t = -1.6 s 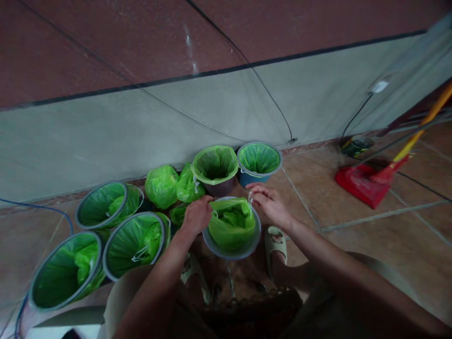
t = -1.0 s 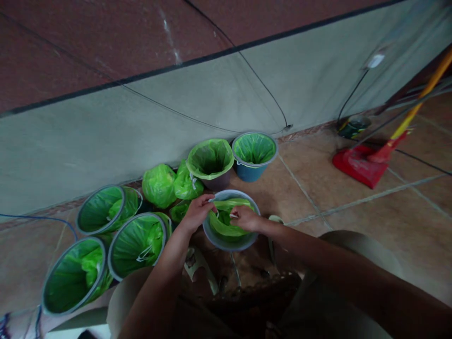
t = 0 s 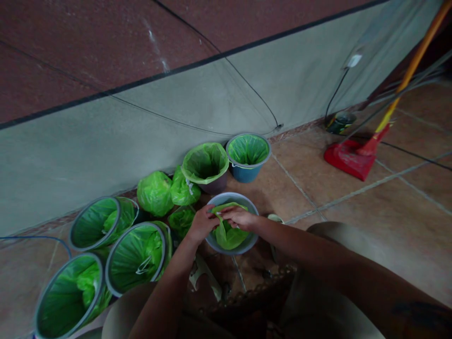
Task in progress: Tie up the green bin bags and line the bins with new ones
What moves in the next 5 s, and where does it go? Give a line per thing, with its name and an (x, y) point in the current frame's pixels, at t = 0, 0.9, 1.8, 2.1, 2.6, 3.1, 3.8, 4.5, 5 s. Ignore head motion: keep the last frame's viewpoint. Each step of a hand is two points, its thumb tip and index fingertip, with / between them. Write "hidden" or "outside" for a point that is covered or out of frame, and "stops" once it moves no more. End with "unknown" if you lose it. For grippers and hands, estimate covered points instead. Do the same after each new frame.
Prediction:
filled green drawstring bin bag: (230, 229) (228, 223) (229, 228) (228, 226) (230, 230) (227, 229) (225, 231) stops
left hand: (224, 219)/(218, 207) (193, 197)/(191, 183) (231, 205)/(233, 208) (220, 199)/(223, 203) (243, 220)/(246, 223) (226, 204)/(229, 209) (222, 205)/(230, 205) (229, 206)/(234, 203) (221, 203)/(228, 202)
right hand: (218, 217)/(219, 215) (228, 187)/(225, 177) (223, 189)/(218, 183) (231, 183)/(235, 176) (221, 187)/(217, 184) (232, 206)/(229, 201) (246, 164)/(247, 170) (226, 209)/(224, 207) (227, 198)/(227, 201)

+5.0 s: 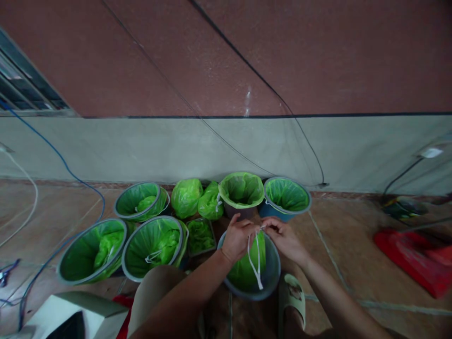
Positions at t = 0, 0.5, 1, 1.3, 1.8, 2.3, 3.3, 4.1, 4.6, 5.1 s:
left hand: (255, 231)/(261, 233) (249, 237)/(247, 243) (263, 237)/(259, 238) (264, 237)/(261, 243) (262, 233)/(258, 234) (255, 235)/(256, 235) (242, 239)/(245, 238) (253, 242)/(257, 240) (263, 245)/(259, 229) (255, 238)/(257, 240)
right hand: (263, 229)/(261, 232) (271, 237)/(268, 241) (262, 236)/(264, 243) (263, 222)/(259, 232) (259, 234)/(257, 235) (263, 239)/(260, 240) (272, 247)/(267, 248) (256, 261)/(248, 233) (257, 239)/(257, 246) (258, 231)/(260, 222)

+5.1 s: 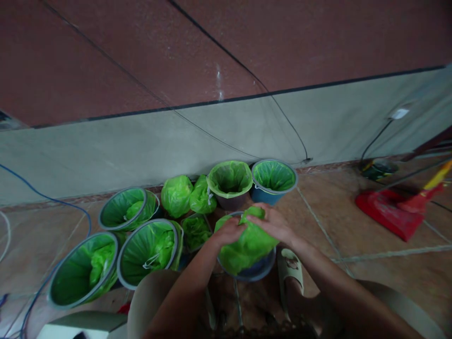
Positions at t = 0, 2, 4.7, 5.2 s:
filled green drawstring bin bag: (246, 243) (188, 186) stops
left hand: (246, 225)/(248, 227) (194, 198)/(201, 195) (206, 224)/(205, 220) unknown

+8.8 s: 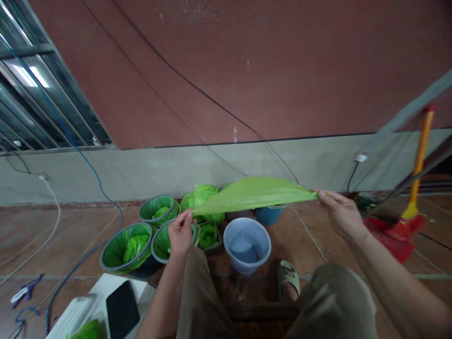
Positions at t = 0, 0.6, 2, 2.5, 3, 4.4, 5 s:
empty green bin bag: (254, 194) (253, 223) (260, 211) (229, 232) (243, 239) (283, 240) (290, 229)
left hand: (194, 213)/(193, 209) (202, 239)/(216, 241) (227, 216)/(228, 213) unknown
right hand: (317, 193)/(313, 192) (226, 285)/(225, 298) (249, 238)/(249, 239) (260, 233)/(252, 241) (269, 213)/(269, 214) (256, 215)/(249, 212) (271, 212)/(260, 205)

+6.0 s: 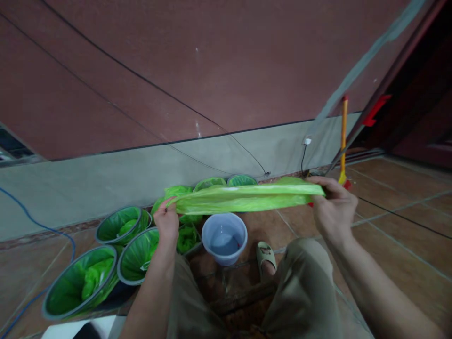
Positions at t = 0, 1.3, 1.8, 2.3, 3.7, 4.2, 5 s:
empty green bin bag: (247, 198) (226, 233) (220, 245) (211, 262) (223, 246) (217, 231) (208, 243)
left hand: (175, 205)/(176, 199) (196, 232)/(195, 230) unknown
right hand: (302, 195)/(300, 185) (223, 291)/(220, 278) unknown

